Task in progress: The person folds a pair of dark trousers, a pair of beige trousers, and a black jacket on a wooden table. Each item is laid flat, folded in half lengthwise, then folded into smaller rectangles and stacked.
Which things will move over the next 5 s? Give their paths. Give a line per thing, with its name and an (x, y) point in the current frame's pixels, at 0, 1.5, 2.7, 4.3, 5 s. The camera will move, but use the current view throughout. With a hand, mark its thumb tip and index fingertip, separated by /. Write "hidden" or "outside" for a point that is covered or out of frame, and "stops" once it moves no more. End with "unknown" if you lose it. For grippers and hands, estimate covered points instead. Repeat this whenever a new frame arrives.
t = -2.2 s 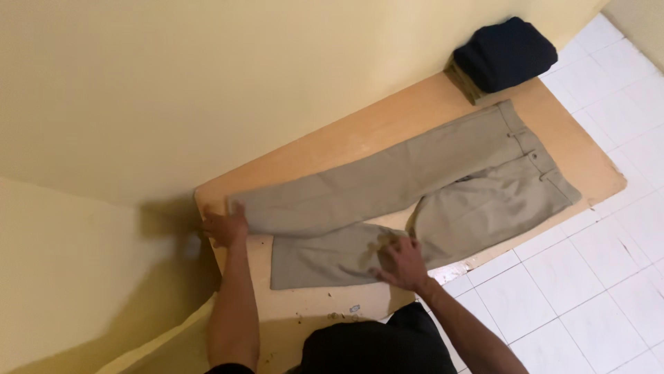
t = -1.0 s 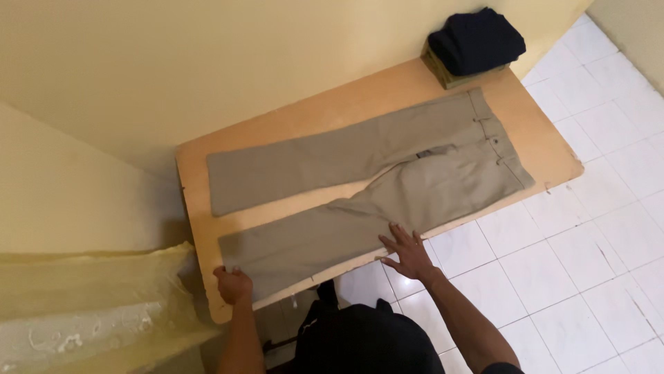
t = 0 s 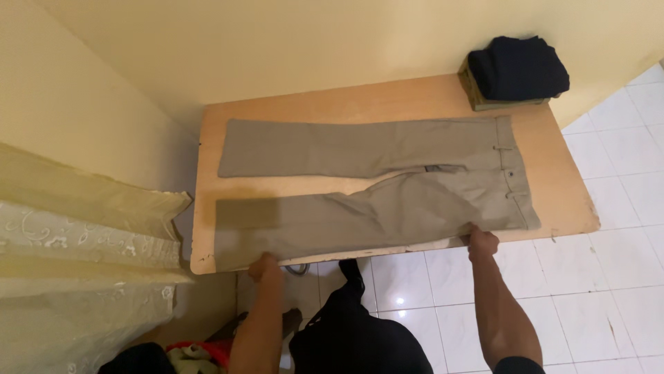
beige trousers: (384, 195) (372, 150) (390, 166) (378, 143) (354, 156)
left hand: (264, 247)/(261, 263) (280, 168)/(275, 169) (390, 172)/(386, 155) (229, 139)/(239, 121) (280, 145)/(273, 125)
right hand: (470, 219)/(470, 231) (466, 158)/(482, 173) (398, 173)/(407, 154) (346, 146)/(358, 126) (415, 158)/(428, 141)

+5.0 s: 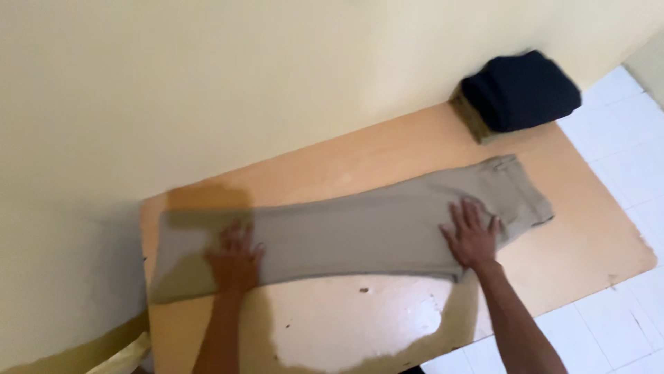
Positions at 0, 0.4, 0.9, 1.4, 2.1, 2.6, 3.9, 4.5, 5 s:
beige trousers: (358, 234) (361, 236) (346, 236) (348, 222) (368, 227) (373, 227) (354, 237) (357, 234) (384, 227)
left hand: (264, 245)/(249, 221) (409, 235)/(397, 211) (389, 235)/(369, 213) (399, 216)/(379, 198) (404, 262)/(388, 237) (350, 255)/(335, 234) (190, 299)/(175, 301) (223, 296)/(219, 274) (295, 294)/(297, 276)
right hand: (434, 227)/(445, 202) (422, 243)/(422, 216) (444, 209)/(445, 182) (443, 201)/(437, 176) (483, 209)/(480, 186) (412, 269)/(402, 246) (302, 278)/(308, 262) (195, 268)/(214, 211) (284, 225)/(293, 215)

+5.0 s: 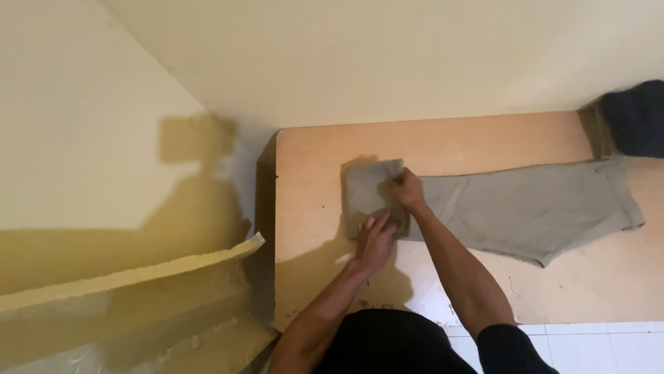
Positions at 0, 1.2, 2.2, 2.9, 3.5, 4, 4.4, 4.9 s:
beige trousers: (488, 210) (488, 209) (460, 219) (462, 231) (470, 261) (487, 272) (509, 256) (499, 238)
left hand: (390, 240)/(395, 226) (373, 212)/(374, 191) (335, 237)/(339, 223) (360, 289)/(348, 276) (374, 326)/(374, 302) (392, 332)/(401, 321) (440, 279)/(433, 264) (441, 253)/(437, 229)
right hand: (388, 181)/(397, 174) (374, 227)/(383, 204) (464, 231)/(491, 220) (417, 324)/(435, 323) (428, 360)/(450, 343) outside/(455, 366) (491, 328)/(515, 320) (477, 297)/(506, 289)

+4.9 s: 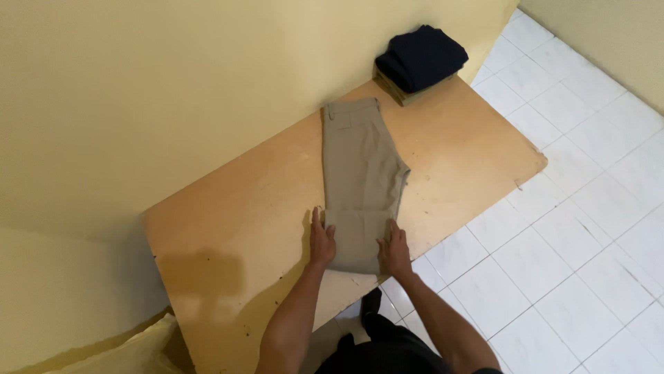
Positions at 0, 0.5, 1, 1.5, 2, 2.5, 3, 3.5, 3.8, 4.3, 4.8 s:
left hand: (331, 224)/(318, 208) (334, 225)/(328, 211) (336, 222)/(328, 211) (334, 220)/(328, 219) (333, 223)/(334, 212) (365, 222)/(354, 202) (351, 261)/(349, 244) (343, 267)/(341, 247) (343, 260)/(328, 243) (329, 267)/(342, 249) (336, 268)/(337, 254)
right hand: (378, 240)/(391, 219) (382, 234)/(387, 214) (389, 221)/(395, 220) (389, 220)/(396, 221) (387, 222)/(394, 212) (373, 221)/(380, 200) (378, 270)/(380, 244) (384, 266)/(401, 260) (391, 259)/(402, 257) (388, 269)/(394, 245) (399, 270)/(396, 254)

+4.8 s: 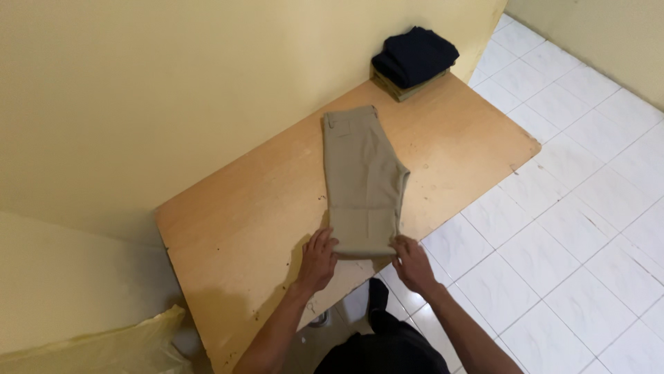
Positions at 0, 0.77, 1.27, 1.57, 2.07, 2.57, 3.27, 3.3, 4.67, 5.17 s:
left hand: (335, 253)/(335, 239) (334, 198)/(323, 188) (338, 194)/(323, 185) (336, 190)/(324, 187) (345, 199)/(338, 189) (347, 212)/(337, 193) (339, 237)/(342, 224) (340, 235)/(341, 223) (338, 161)/(329, 162) (359, 182)/(357, 167)
right hand: (396, 255)/(392, 239) (387, 194)/(399, 177) (377, 192)/(383, 179) (377, 197)/(389, 179) (368, 211)/(370, 188) (376, 213)/(378, 193) (390, 232)/(389, 216) (389, 229)/(389, 214) (398, 171)/(401, 169) (366, 190)/(369, 169)

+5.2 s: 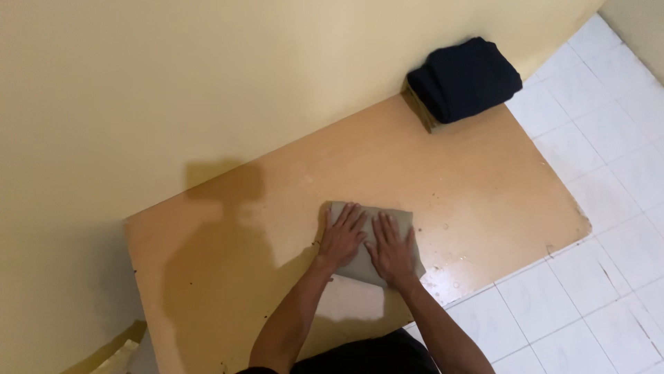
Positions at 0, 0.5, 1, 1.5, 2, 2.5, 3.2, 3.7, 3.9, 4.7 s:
beige trousers: (370, 243) (368, 240) (370, 242) (388, 203) (357, 249) (368, 246) (361, 247) (356, 249) (359, 247) (356, 243)
left hand: (364, 229)/(364, 209) (340, 214)/(331, 205) (353, 225)/(346, 216) (350, 212)/(353, 183) (336, 249)/(313, 239) (353, 221)/(356, 203) (340, 224)/(328, 213) (317, 236)/(297, 230) (335, 260)/(310, 253) (345, 250)/(336, 224)
right hand: (369, 240)/(378, 216) (389, 239)/(405, 219) (389, 234)/(398, 233) (413, 224)/(421, 199) (365, 294)/(359, 269) (382, 255)/(392, 240) (381, 226)/(397, 215) (383, 244)/(405, 235) (388, 247)/(404, 250) (378, 250)/(391, 228)

